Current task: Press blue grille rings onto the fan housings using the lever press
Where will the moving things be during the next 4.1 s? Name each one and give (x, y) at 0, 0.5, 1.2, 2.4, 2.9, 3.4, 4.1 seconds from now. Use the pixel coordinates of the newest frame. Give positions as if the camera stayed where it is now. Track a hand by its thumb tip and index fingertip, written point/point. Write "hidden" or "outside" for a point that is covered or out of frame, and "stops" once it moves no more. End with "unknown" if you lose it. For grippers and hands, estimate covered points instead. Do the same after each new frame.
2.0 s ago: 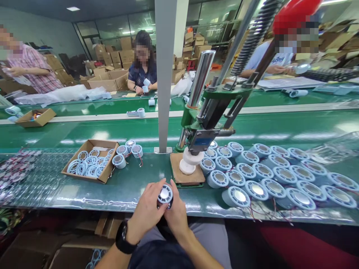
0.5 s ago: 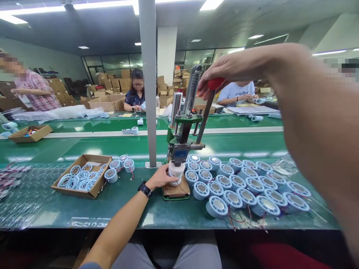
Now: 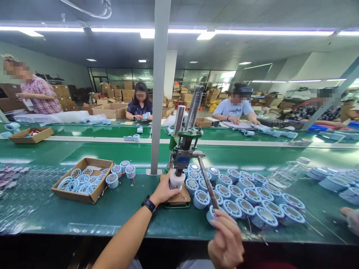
press lever with red knob: (210, 191) (204, 122) (209, 121) stops
blue fan housing: (176, 185) (174, 183) (185, 189) hidden hidden hidden hidden
blue fan housing: (130, 171) (130, 171) (133, 173) (147, 181) (150, 199) (157, 216) (156, 219)
blue grille ring: hidden hidden hidden hidden (131, 200) (136, 204) (157, 211)
left hand: (180, 191)/(175, 168) (178, 194)/(175, 172) (142, 176)/(142, 171) unknown
right hand: (241, 232)/(227, 219) (204, 119)/(205, 110) (178, 189)/(185, 180) unknown

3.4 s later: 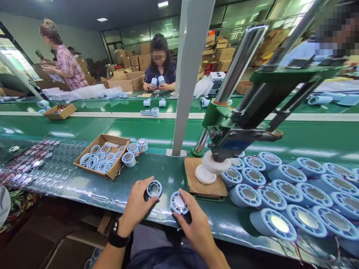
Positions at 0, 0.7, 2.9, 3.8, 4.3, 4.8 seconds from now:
blue fan housing: (179, 203) (177, 207) (209, 170) (177, 167) stops
blue fan housing: (142, 145) (142, 145) (142, 145) (140, 145) (169, 194) (175, 202)
blue grille ring: (154, 189) (179, 202) (210, 168) (177, 165) stops
left hand: (154, 198)/(155, 179) (178, 212)/(172, 184) (99, 148)/(99, 149) (143, 189)/(150, 181) (147, 194)/(152, 185) (141, 200)/(146, 186)
right hand: (178, 209)/(178, 191) (184, 209)/(186, 186) (206, 168)/(233, 151) (138, 146)/(138, 139) (167, 195)/(157, 186) (170, 209)/(166, 199)

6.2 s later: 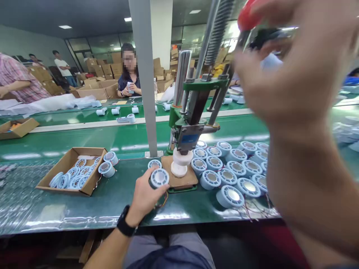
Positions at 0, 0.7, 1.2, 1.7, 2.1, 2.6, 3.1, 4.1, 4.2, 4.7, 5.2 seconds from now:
press lever with red knob: (233, 64) (254, 73) (240, 69) (221, 64) (221, 64) (221, 64) (221, 64) (221, 64) (221, 64) (221, 64) (237, 56)
blue fan housing: (159, 179) (182, 170) (179, 170) (179, 170) (182, 168) (149, 180) (155, 173) stops
blue fan housing: (107, 170) (107, 170) (103, 171) (133, 184) (133, 184) (133, 184) (133, 186) (151, 205) (150, 205) (150, 204) (153, 186)
blue grille ring: (159, 177) (182, 167) (180, 167) (179, 167) (182, 166) (149, 178) (155, 171) stops
blue grille ring: hidden hidden hidden hidden hidden (98, 182) (117, 200) (150, 201) (150, 201) (150, 200) (154, 184)
left hand: (165, 186)/(160, 171) (190, 172)/(184, 155) (114, 174)/(113, 162) (108, 175)/(112, 165) (87, 164)/(84, 163) (96, 178)/(104, 174) (117, 207)/(120, 192) (150, 212)/(147, 186) (150, 211)/(147, 186) (151, 211)/(148, 188) (157, 193)/(154, 175)
right hand: (237, 71)/(227, 66) outside unknown

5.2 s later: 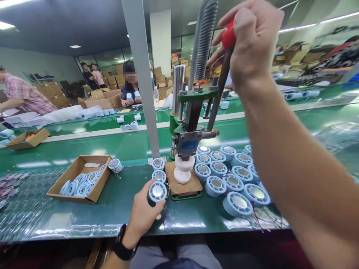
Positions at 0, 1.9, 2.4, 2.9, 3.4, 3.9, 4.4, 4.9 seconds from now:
press lever with red knob: (223, 75) hidden (218, 97) stops
blue fan housing: (157, 194) (183, 176) (138, 177) (146, 173) stops
blue fan housing: (116, 165) (116, 165) (116, 165) (116, 165) (121, 165) (149, 199) (153, 216) (152, 217)
blue grille ring: (158, 191) (184, 174) (138, 175) (146, 170) stops
blue grille ring: hidden hidden hidden hidden (81, 170) (130, 206) (139, 209) (151, 212)
left hand: (161, 202)/(158, 183) (195, 186)/(175, 160) (142, 185)/(136, 170) unknown

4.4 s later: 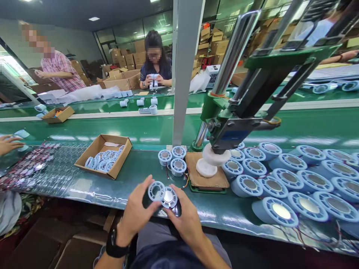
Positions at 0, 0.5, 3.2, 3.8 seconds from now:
press lever with red knob: (309, 67) (309, 67) hidden (332, 20)
blue fan housing: (169, 200) (169, 200) (153, 174) (162, 165)
blue grille ring: (156, 191) (169, 196) (153, 172) (162, 164)
left hand: (156, 197)/(152, 176) (168, 204)/(163, 181) (159, 179)/(151, 166) (164, 172)/(169, 150)

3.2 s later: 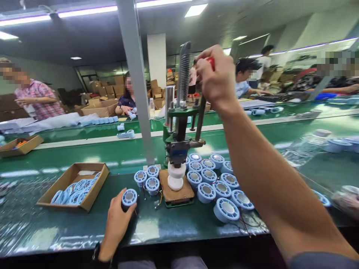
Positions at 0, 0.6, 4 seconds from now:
blue fan housing: (129, 200) (138, 188) (132, 203)
blue grille ring: (130, 197) (138, 187) (131, 202)
left hand: (135, 203)/(128, 191) (140, 195)/(144, 172) (135, 197)/(135, 196)

